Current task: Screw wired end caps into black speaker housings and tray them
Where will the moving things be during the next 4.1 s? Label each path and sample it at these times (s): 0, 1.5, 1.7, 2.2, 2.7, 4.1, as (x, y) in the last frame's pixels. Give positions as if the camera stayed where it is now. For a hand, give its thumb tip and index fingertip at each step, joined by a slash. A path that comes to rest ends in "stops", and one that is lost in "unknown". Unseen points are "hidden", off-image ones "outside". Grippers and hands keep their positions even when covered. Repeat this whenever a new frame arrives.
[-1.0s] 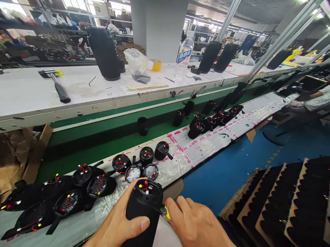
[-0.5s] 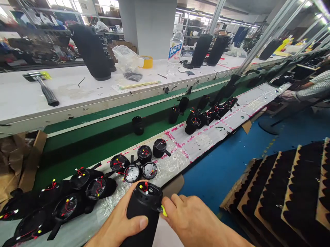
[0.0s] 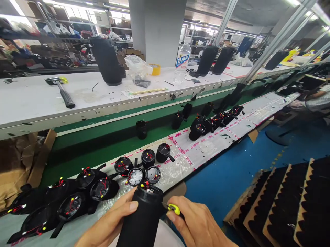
black speaker housing with wires: (141, 217) (145, 216) (145, 215) (137, 214) (135, 212) (132, 210)
yellow and black utility knife: (174, 209) (168, 211) (167, 208) (159, 205) (157, 207) (150, 204)
left hand: (136, 203)/(149, 190) (155, 213)/(148, 180) (149, 204)/(146, 180) (140, 200)/(143, 178) (144, 202)/(139, 178) (139, 196)/(127, 179)
right hand: (172, 212)/(170, 214) (168, 210)/(168, 212) (166, 209)/(167, 211) (159, 208)/(160, 208) (157, 206)/(158, 208) (149, 206)/(150, 209)

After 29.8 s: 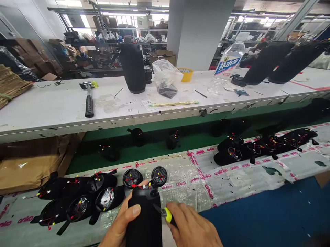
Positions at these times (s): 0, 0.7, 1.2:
black speaker housing with wires: (144, 218) (146, 220) (145, 211)
left hand: (137, 203)/(142, 184) (148, 213)/(146, 181) (130, 194)/(145, 175)
right hand: (173, 220)/(166, 208) (185, 218)/(173, 212) (158, 219)/(162, 202)

